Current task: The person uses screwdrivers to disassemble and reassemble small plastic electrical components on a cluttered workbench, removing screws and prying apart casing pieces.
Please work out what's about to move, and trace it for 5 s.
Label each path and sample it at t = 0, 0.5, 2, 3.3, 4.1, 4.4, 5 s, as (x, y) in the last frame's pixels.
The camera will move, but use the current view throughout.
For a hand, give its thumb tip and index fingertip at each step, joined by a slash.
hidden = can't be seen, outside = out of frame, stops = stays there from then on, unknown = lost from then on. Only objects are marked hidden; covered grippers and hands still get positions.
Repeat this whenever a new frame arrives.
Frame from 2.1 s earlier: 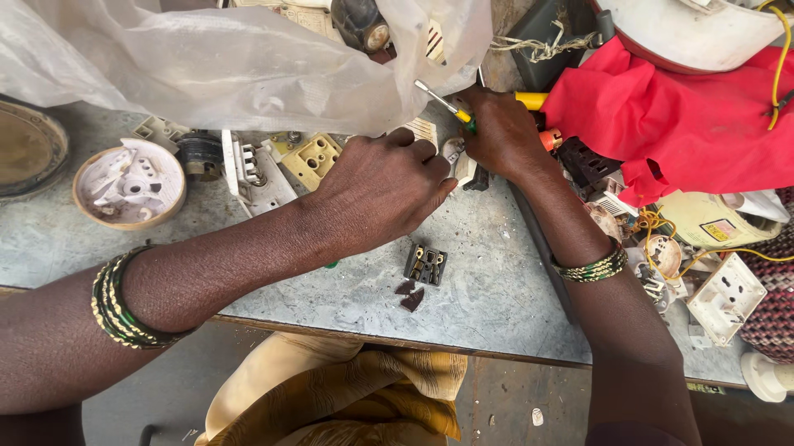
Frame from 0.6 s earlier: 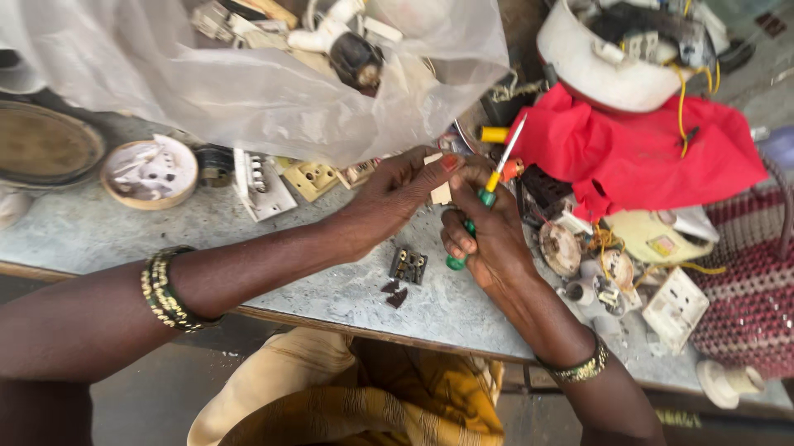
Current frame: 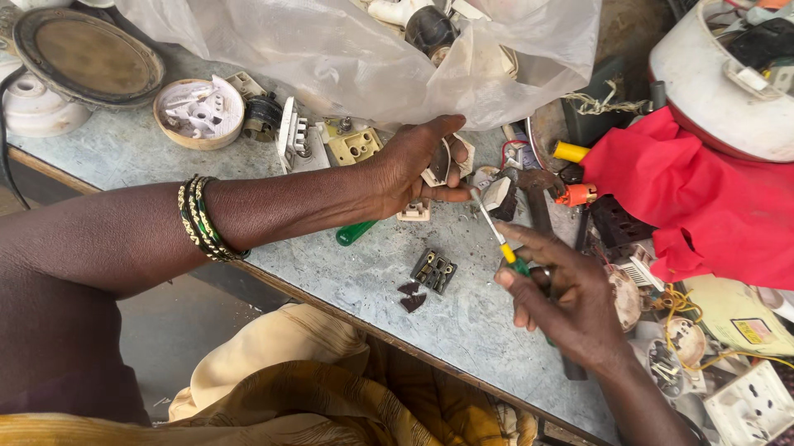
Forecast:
green-handled screwdriver with yellow collar: (507, 253) (475, 259) (466, 253) (510, 311) (486, 302) (497, 280) (527, 235)
cream plastic socket piece with dark brown insert: (448, 160) (435, 181) (439, 188) (511, 245) (486, 251) hidden hidden
left hand: (457, 119)/(462, 150) (455, 126)/(476, 171) (464, 126)/(485, 147) (460, 158)/(516, 230) (468, 193)/(494, 236) (509, 177)/(493, 223) (546, 157)/(509, 187)
right hand: (506, 278)/(507, 227) (471, 286)/(466, 239) (460, 274)/(465, 226) (495, 326)/(513, 284) (482, 326)/(479, 275) (497, 301)/(490, 270) (528, 250)/(505, 232)

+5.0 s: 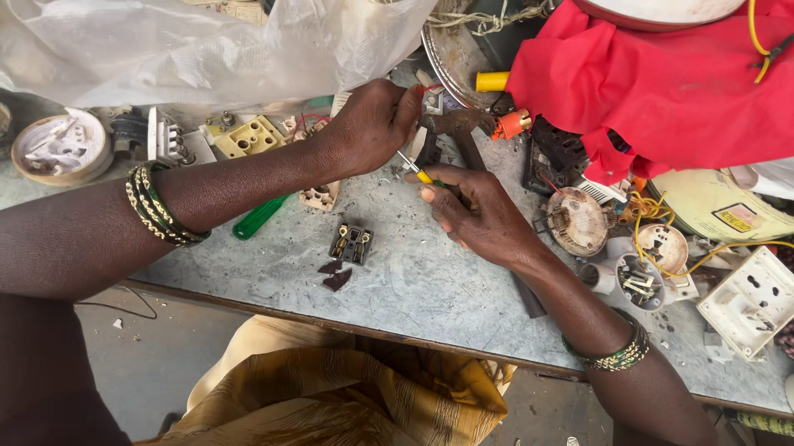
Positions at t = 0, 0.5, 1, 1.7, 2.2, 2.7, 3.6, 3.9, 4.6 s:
green-handled screwdriver with yellow collar: (424, 177) (429, 183) (418, 175) (414, 172) (410, 169) (400, 189) (424, 181) (424, 190) (430, 186)
cream plastic socket piece with dark brown insert: hidden hidden (385, 128) (397, 125) (387, 106) (382, 105) hidden hidden (386, 154)
left hand: (419, 91)/(402, 135) (425, 114)/(396, 145) (393, 72)/(420, 105) (398, 68)/(427, 109) (376, 40)/(421, 78) (380, 20)/(395, 95) (408, 83)/(409, 130) (425, 115)/(413, 125) (410, 88)/(416, 149)
right hand: (423, 192)/(409, 182) (428, 202)/(416, 189) (419, 189)/(404, 180) (408, 186)/(409, 174) (401, 191)/(401, 176) (400, 215)/(392, 185) (438, 210)/(428, 166) (436, 220)/(428, 177) (442, 211)/(437, 177)

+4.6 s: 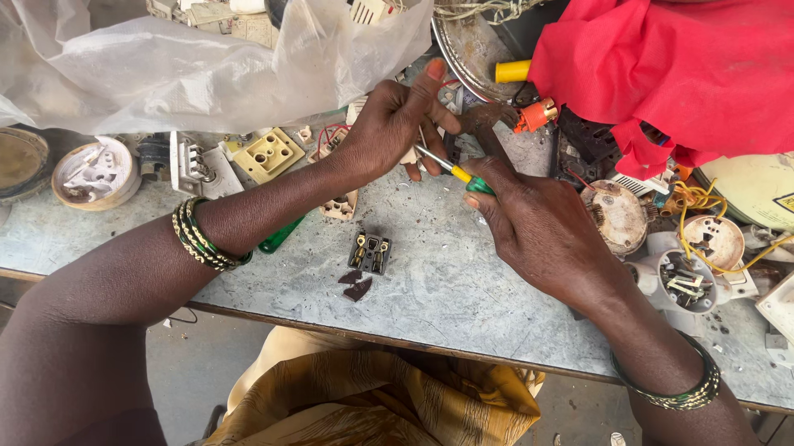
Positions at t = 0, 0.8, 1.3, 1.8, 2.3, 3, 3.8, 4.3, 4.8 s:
green-handled screwdriver with yellow collar: (462, 175) (480, 159) (443, 174) (457, 171) (458, 160) (461, 152) (465, 158) (469, 147) (449, 171)
cream plastic socket piece with dark brown insert: (414, 142) (423, 122) (403, 78) (394, 79) (399, 72) (411, 63) (415, 69) (415, 67) (415, 82)
left hand: (437, 70)/(446, 134) (465, 88)/(459, 106) (401, 33)/(421, 73) (386, 37)/(421, 66) (387, 35)/(420, 62) (381, 13)/(426, 60) (382, 16)/(434, 62) (389, 13)/(432, 61) (396, 27)/(431, 72)
right hand: (475, 201)/(469, 165) (496, 186)/(488, 156) (456, 200)/(452, 166) (461, 200)/(457, 149) (465, 185)/(458, 157) (460, 176)/(465, 134) (459, 181)/(465, 142) (465, 175)/(472, 123) (434, 197)/(448, 142)

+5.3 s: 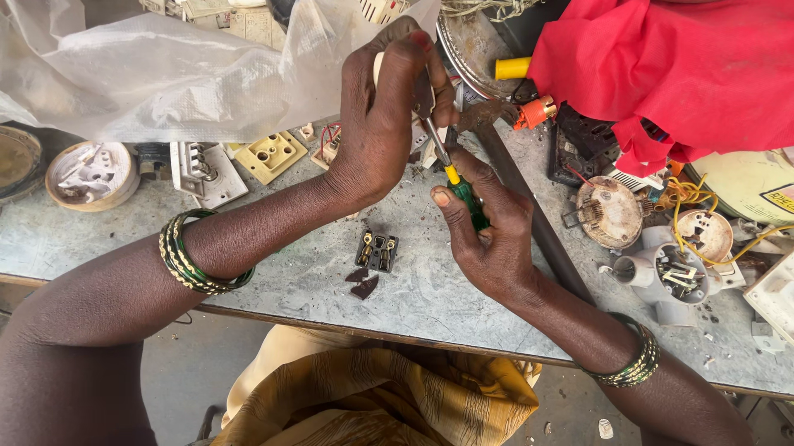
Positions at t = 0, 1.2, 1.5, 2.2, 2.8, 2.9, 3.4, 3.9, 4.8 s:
green-handled screwdriver with yellow collar: (453, 175) (529, 127) (537, 121) (513, 136) (491, 149) (484, 153) (476, 163) (478, 162) (526, 182)
cream plastic socket piece with dark brown insert: (417, 89) hidden hidden (420, 91) (422, 105) (421, 108) (422, 113) (419, 116) (500, 126)
left hand: (406, 39)/(429, 84) (442, 175)/(440, 134) (456, 148)/(442, 114) (449, 46)/(450, 99) (442, 45)/(457, 104) (448, 49)/(459, 104) (455, 62)/(459, 108) (447, 67)/(454, 100) (438, 1)/(478, 28)
right hand: (437, 194)/(448, 152) (530, 156)/(531, 111) (532, 147)/(541, 103) (509, 163)/(513, 112) (493, 172)/(490, 130) (484, 177)/(480, 137) (475, 186)/(470, 146) (483, 179)/(488, 150) (485, 163)/(510, 83)

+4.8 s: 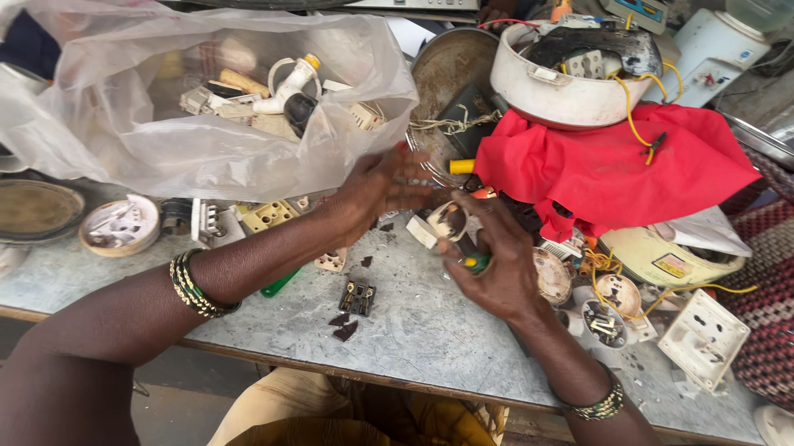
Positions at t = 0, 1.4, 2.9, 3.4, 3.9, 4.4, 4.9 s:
green-handled screwdriver with yellow collar: (469, 261) (408, 263) (442, 272) (425, 280) (426, 285) (422, 287) (414, 287)
cream plastic socket piece with dark brown insert: (448, 222) (402, 243) (401, 244) (360, 243) (361, 248) (361, 245) (364, 241)
left hand: (403, 143)/(430, 159) outside (405, 214)/(423, 239) (370, 202)/(378, 227) (361, 196)/(397, 245) (377, 194)/(404, 234) (368, 188)/(405, 223)
right hand: (439, 247)/(452, 193) (407, 276)/(406, 228) (418, 272)/(428, 217) (440, 299)/(429, 269) (438, 306)/(428, 273) (438, 310)/(425, 277) (421, 306)/(419, 275)

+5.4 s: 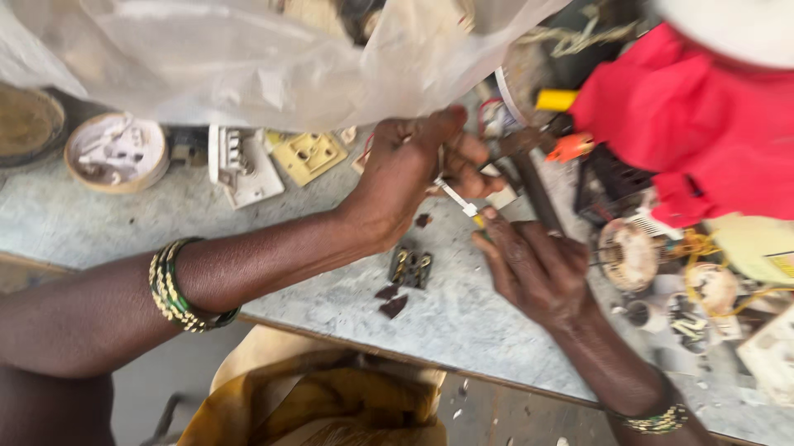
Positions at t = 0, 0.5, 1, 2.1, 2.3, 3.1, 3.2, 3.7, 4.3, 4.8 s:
green-handled screwdriver with yellow collar: (479, 221) (503, 175) (509, 190) (514, 192) (514, 197) (514, 197) (517, 186) (522, 194) (527, 208) (551, 201)
cream plastic socket piece with dark brown insert: (438, 167) (489, 115) (491, 123) (493, 107) (504, 117) (502, 113) (497, 93) (493, 105) (454, 98) (487, 147)
left hand: (455, 117)/(477, 159) (508, 83)/(526, 100) (523, 87)/(550, 106) (564, 67)/(575, 98) (584, 102)/(580, 98) (556, 10)/(560, 98) (560, 21)/(559, 90) (561, 35)/(545, 77) outside/(528, 76) (560, 146)/(548, 167)
right hand: (481, 240)/(489, 213) (501, 207)/(515, 171) (514, 215)/(511, 195) (509, 221)/(532, 191) (508, 225)/(529, 199) (510, 231)/(529, 204) (513, 225)/(535, 205) (525, 239)/(543, 212) (530, 251)/(551, 209) (546, 241)/(580, 219)

